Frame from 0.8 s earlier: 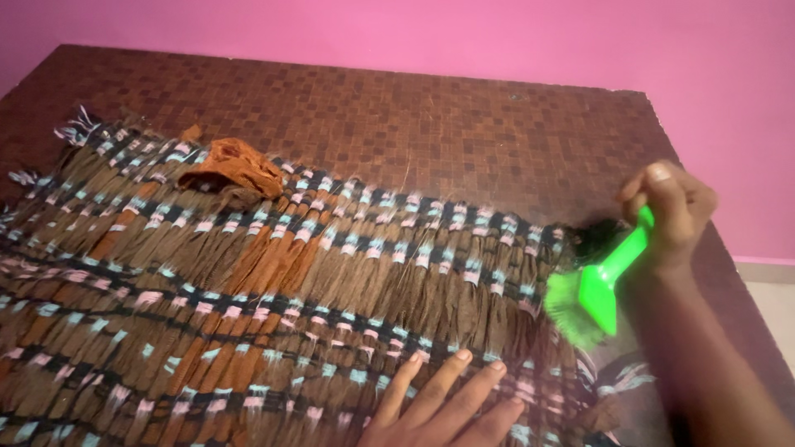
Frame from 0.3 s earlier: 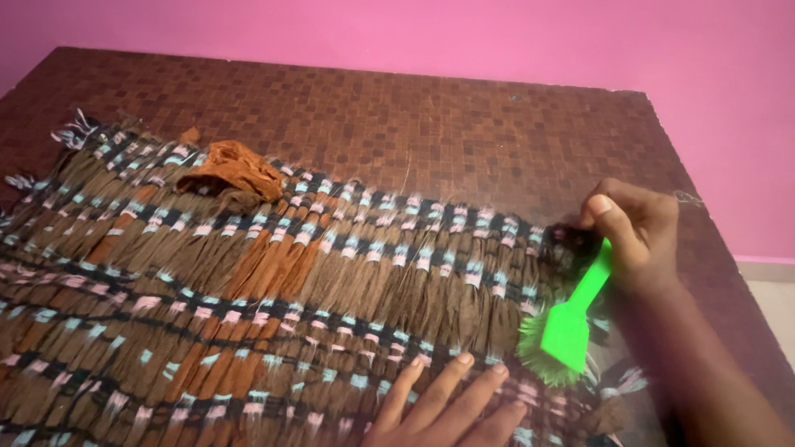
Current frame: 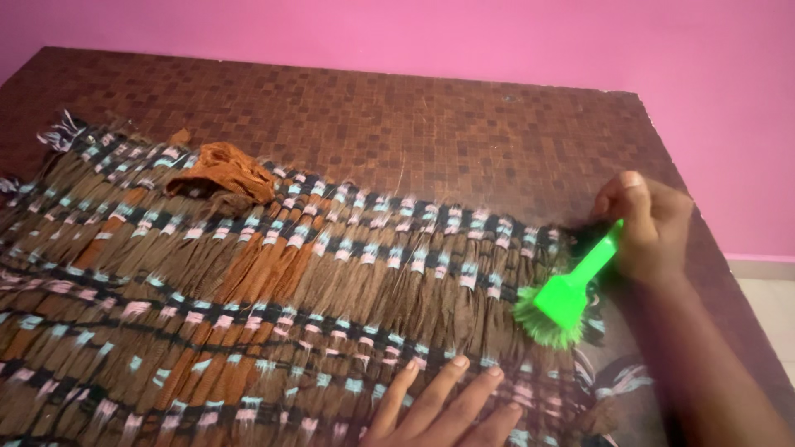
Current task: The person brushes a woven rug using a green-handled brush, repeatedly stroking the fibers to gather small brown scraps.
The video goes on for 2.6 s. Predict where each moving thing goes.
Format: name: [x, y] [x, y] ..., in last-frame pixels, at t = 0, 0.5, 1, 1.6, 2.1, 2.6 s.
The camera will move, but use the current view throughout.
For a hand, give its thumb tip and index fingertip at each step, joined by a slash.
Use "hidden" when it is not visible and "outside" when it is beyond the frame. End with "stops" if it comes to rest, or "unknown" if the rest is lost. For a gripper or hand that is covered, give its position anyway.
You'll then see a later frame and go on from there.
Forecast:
green-handled scrub brush: [571, 289] [577, 237] [587, 223] [587, 296] [559, 299] [569, 252]
right hand: [629, 179]/[602, 210] [683, 166]/[646, 196] [713, 170]/[673, 192] [645, 192]/[627, 218] [611, 188]/[595, 214] [672, 170]/[637, 199]

